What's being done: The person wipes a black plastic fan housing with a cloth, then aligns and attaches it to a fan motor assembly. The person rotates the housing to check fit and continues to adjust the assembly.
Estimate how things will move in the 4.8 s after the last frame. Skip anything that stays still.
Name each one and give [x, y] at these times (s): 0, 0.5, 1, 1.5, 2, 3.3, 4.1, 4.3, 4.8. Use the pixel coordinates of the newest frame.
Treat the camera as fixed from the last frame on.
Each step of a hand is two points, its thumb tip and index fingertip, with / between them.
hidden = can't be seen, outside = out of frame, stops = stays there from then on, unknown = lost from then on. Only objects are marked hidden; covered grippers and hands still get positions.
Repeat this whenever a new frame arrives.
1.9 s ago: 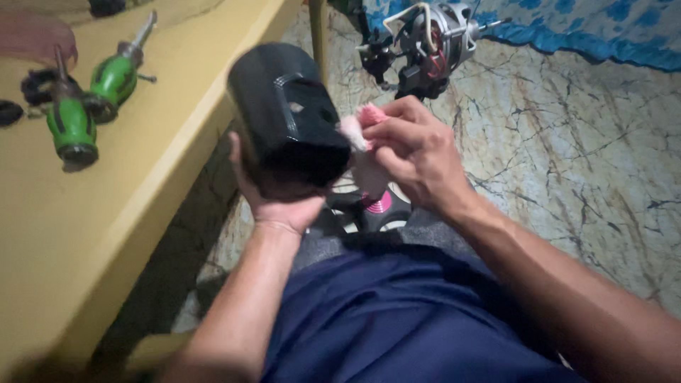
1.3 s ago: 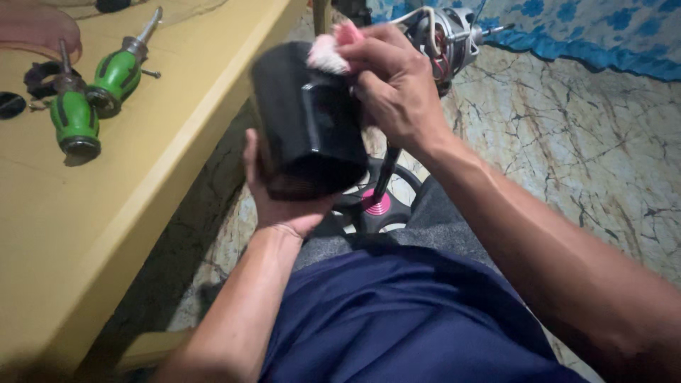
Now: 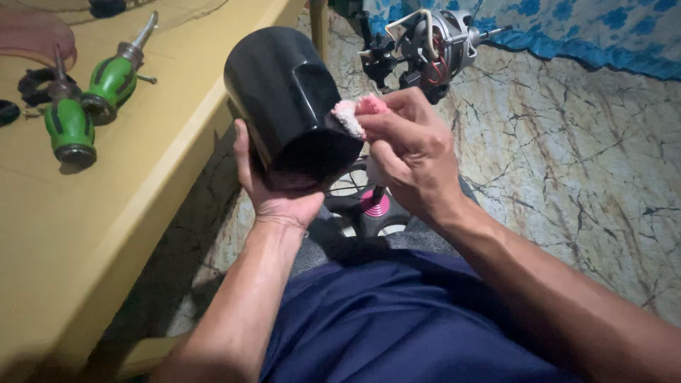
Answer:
black plastic fan housing: [292, 106] [284, 106] [287, 106] [304, 120] [287, 113] [301, 114] [306, 126] [307, 119] [301, 124]
pink and white cloth: [356, 115] [366, 119] [325, 99] [315, 65] [349, 86] [374, 108] [363, 104] [386, 91] [332, 100]
left hand: [232, 125]/[287, 98] [225, 126]/[284, 94] [234, 122]/[295, 90] [245, 128]/[305, 102] [223, 135]/[284, 103] [241, 131]/[303, 108] [245, 138]/[314, 116] [243, 133]/[318, 109] [248, 129]/[308, 108]
right hand: [375, 134]/[350, 114] [372, 138]/[359, 126] [362, 137]/[330, 105] [364, 111]/[332, 76] [381, 117]/[357, 83] [393, 114]/[373, 103] [376, 132]/[360, 117] [407, 100]/[389, 82] [370, 124]/[339, 98]

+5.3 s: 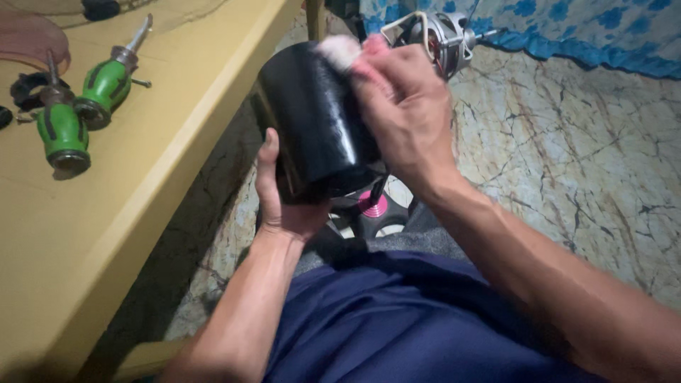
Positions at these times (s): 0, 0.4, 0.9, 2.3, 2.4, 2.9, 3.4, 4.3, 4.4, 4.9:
black plastic fan housing: [316, 122] [330, 128] [311, 137] [312, 148] [309, 150] [317, 123] [293, 113] [276, 113] [271, 106] [309, 111]
pink and white cloth: [354, 56] [364, 57] [324, 149] [327, 111] [323, 129] [362, 86] [341, 81] [340, 110] [343, 105] [354, 33]
left hand: [267, 134]/[321, 116] [290, 136]/[338, 125] [297, 138]/[335, 136] [276, 125]/[325, 122] [273, 126]/[325, 123] [258, 114]/[319, 104] [227, 128]/[299, 99] [202, 136]/[277, 101] [196, 127]/[269, 94] [241, 129]/[257, 112]
right hand: [359, 79]/[356, 65] [368, 63]/[369, 51] [341, 168]/[326, 148] [348, 136]/[334, 119] [343, 155]/[328, 142] [379, 123]/[361, 96] [373, 112]/[352, 85] [343, 117]/[336, 110] [343, 115]/[338, 112] [355, 44]/[346, 37]

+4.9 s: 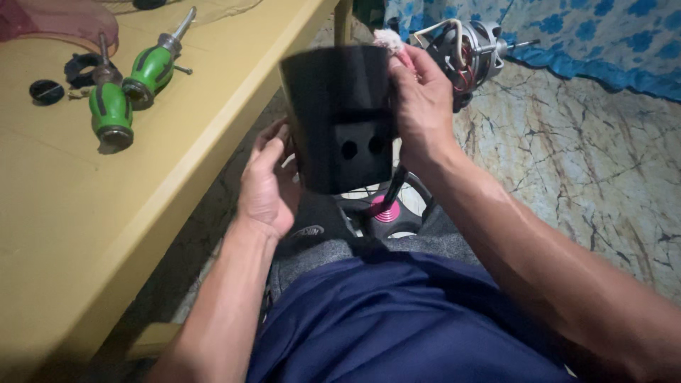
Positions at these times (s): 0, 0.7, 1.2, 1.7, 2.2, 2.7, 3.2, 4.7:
black plastic fan housing: [340, 117] [310, 121] [325, 145] [310, 126] [196, 116] outside outside [60, 25]
pink and white cloth: [392, 46] [346, 151] [326, 107] [394, 140] [258, 36] outside outside [33, 133]
left hand: [276, 128]/[289, 114] [304, 120]/[330, 128] [310, 130]/[344, 135] [289, 113]/[325, 121] [181, 144]/[218, 120] outside outside [85, 37]/outside
right hand: [391, 57]/[382, 49] [381, 156]/[359, 139] [355, 129]/[332, 115] [417, 134]/[400, 127] [268, 9]/outside outside outside [195, 15]/[192, 15]

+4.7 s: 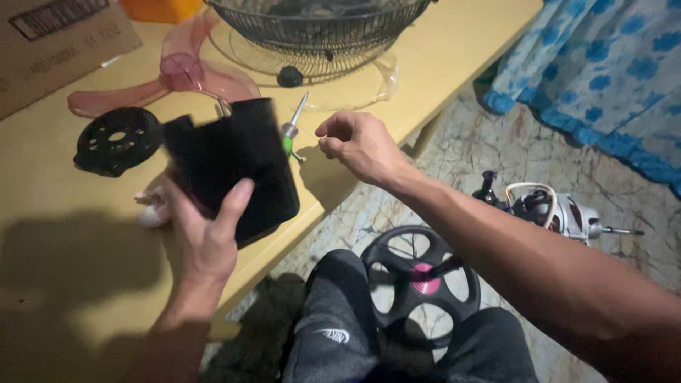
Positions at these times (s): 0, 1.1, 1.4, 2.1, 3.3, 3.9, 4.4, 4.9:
black plastic fan housing: [234, 168] [260, 206] [267, 203] [281, 214] [457, 313] [475, 300] [459, 308] [465, 313]
left hand: [248, 188]/[191, 152] [279, 225]/[229, 185] [287, 224]/[232, 181] [303, 239]/[246, 186] [452, 333]/[427, 268] [433, 300]/[443, 292] [399, 286]/[429, 292] outside/[412, 269]
right hand: [326, 146]/[323, 140] [338, 209]/[335, 175] [338, 213]/[335, 178] [347, 221]/[346, 183] [520, 309]/[475, 273] [564, 313]/[501, 267] [517, 317]/[500, 296] [529, 302]/[497, 297]

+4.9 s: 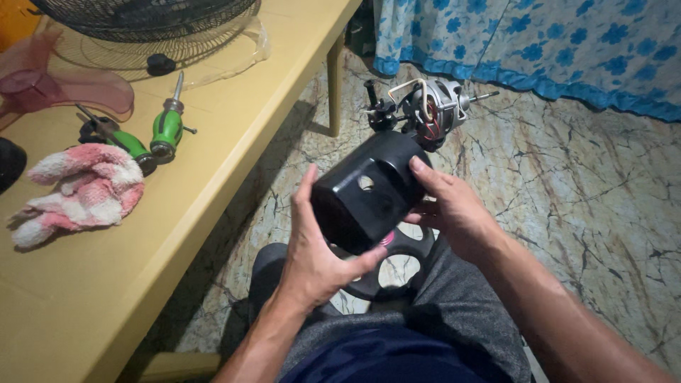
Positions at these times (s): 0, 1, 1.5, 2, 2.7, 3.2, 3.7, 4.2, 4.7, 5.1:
black plastic fan housing: [370, 191] [328, 182] [322, 194] [313, 196] [313, 196] [318, 187] [338, 168] [343, 170] [366, 182] [372, 180]
fan motor assembly on stand: [426, 110] [424, 108] [423, 109] [437, 101] [434, 104] [432, 103] [441, 116] [450, 130] [456, 129] [455, 122]
left hand: [384, 251]/[303, 164] [343, 227]/[267, 174] [336, 237]/[261, 185] [326, 238]/[252, 189] [327, 240]/[255, 190] [331, 230]/[258, 179] [351, 214]/[280, 157] [350, 222]/[278, 163] [373, 242]/[300, 176] [382, 246]/[305, 180]
right hand: [420, 160]/[401, 176] [446, 109]/[445, 113] [445, 110]/[442, 114] [462, 99]/[462, 101] [429, 112]/[468, 101] [427, 111]/[455, 106] [443, 127]/[453, 113] [463, 146]/[459, 129] [472, 141]/[467, 131] [467, 153]/[469, 147]

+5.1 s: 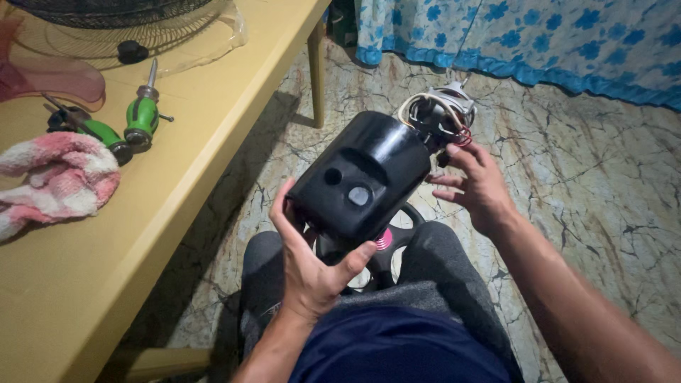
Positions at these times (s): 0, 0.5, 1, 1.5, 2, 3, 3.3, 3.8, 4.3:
black plastic fan housing: [360, 179] [353, 173] [355, 178] [360, 180] [366, 179] [338, 140] [326, 146] [331, 146] [370, 143]
left hand: [372, 246]/[290, 180] [367, 229]/[288, 169] [370, 237]/[288, 172] [357, 234]/[292, 159] [376, 244]/[294, 145] [323, 164]/[277, 113] [314, 170]/[267, 120] [329, 179]/[270, 112] [356, 179]/[311, 103]
right hand: [452, 147]/[452, 140] [443, 160]/[435, 163] [419, 160]/[387, 175] [416, 166]/[393, 176] [421, 168]/[396, 175] [425, 164]/[405, 165] [425, 151]/[398, 164] [427, 143]/[406, 154] [447, 147]/[420, 164]

